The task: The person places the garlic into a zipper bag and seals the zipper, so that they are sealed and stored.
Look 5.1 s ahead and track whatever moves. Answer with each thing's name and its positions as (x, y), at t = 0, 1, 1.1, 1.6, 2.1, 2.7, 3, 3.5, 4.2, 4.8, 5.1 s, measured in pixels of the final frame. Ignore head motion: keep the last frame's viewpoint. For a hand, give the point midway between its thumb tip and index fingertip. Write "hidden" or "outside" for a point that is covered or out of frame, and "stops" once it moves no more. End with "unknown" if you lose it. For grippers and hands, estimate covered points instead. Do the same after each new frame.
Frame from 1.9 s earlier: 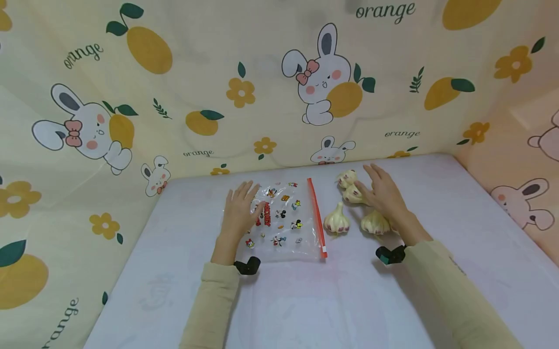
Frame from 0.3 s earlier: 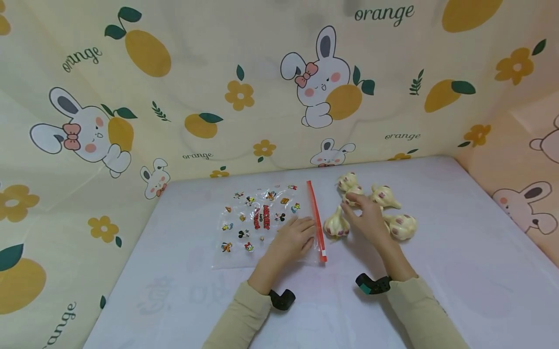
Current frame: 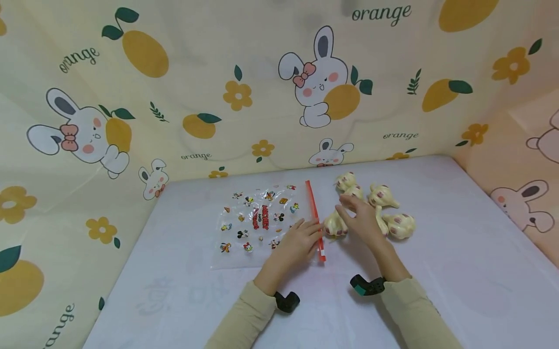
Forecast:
left hand: (327, 236) (319, 233) (319, 233) (317, 229) (313, 224) (310, 219) (311, 219) (312, 221) (299, 208) (288, 205) (284, 205)
right hand: (344, 202) (341, 201) (341, 201) (339, 197) (336, 198) (328, 202) (325, 204) (323, 207) stops

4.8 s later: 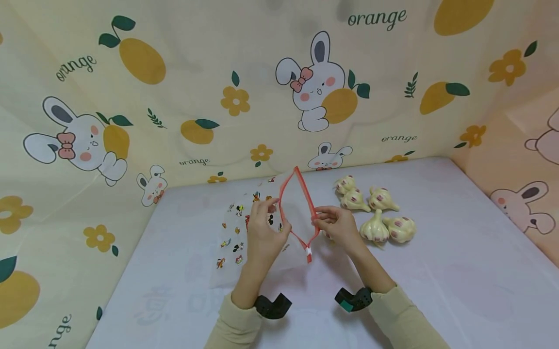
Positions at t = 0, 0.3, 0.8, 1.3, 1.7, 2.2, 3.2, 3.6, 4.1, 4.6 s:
left hand: (287, 210) (284, 210) (285, 208) (272, 203) stops
right hand: (319, 215) (319, 215) (323, 216) (328, 213) (332, 206) (344, 202) (345, 209) (343, 210) (342, 212) (342, 215)

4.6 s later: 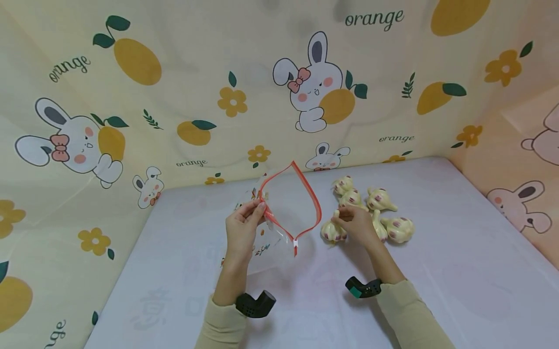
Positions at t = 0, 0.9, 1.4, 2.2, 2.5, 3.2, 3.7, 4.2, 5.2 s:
garlic bulb: (334, 231) (333, 231) (332, 229) (332, 227) (333, 226) (334, 222) (335, 218) (337, 216) (340, 209)
right hand: (340, 215) (340, 215) (339, 214) (342, 211) (341, 210) (344, 207) (346, 206) (348, 204) (355, 198)

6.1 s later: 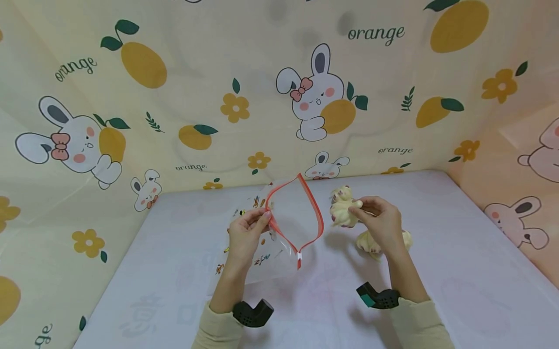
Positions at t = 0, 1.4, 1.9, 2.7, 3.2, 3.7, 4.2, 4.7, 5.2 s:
garlic bulb: (344, 213) (343, 208) (339, 210) (335, 211) (331, 213) (326, 215) (319, 219) (316, 223) hidden
right hand: (358, 205) (360, 202) (356, 202) (352, 203) (348, 205) (344, 206) (337, 210) (333, 211) (341, 208)

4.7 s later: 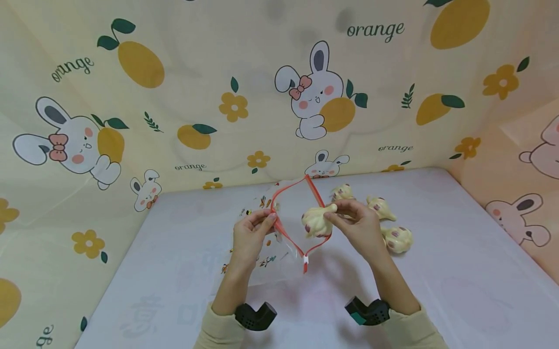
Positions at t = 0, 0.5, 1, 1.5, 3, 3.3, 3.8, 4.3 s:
right hand: (333, 210) (341, 207) (359, 205) (367, 207) (376, 215) (376, 217) (376, 223) (377, 226)

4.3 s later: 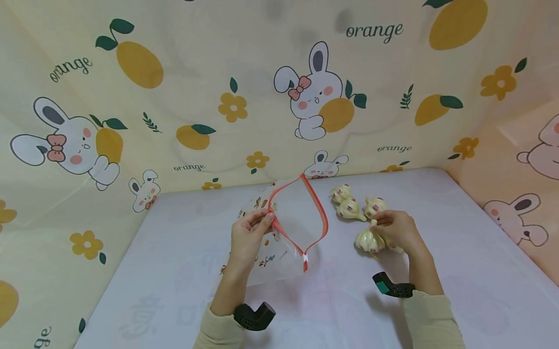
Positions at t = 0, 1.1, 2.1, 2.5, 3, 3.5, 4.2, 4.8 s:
garlic bulb: (369, 240) (366, 237) (363, 234) (362, 232) (360, 231) (356, 228) (353, 223) (353, 219)
right hand: (376, 226) (371, 220) (367, 217) (367, 216) (367, 214) (365, 213) (365, 208) (365, 204)

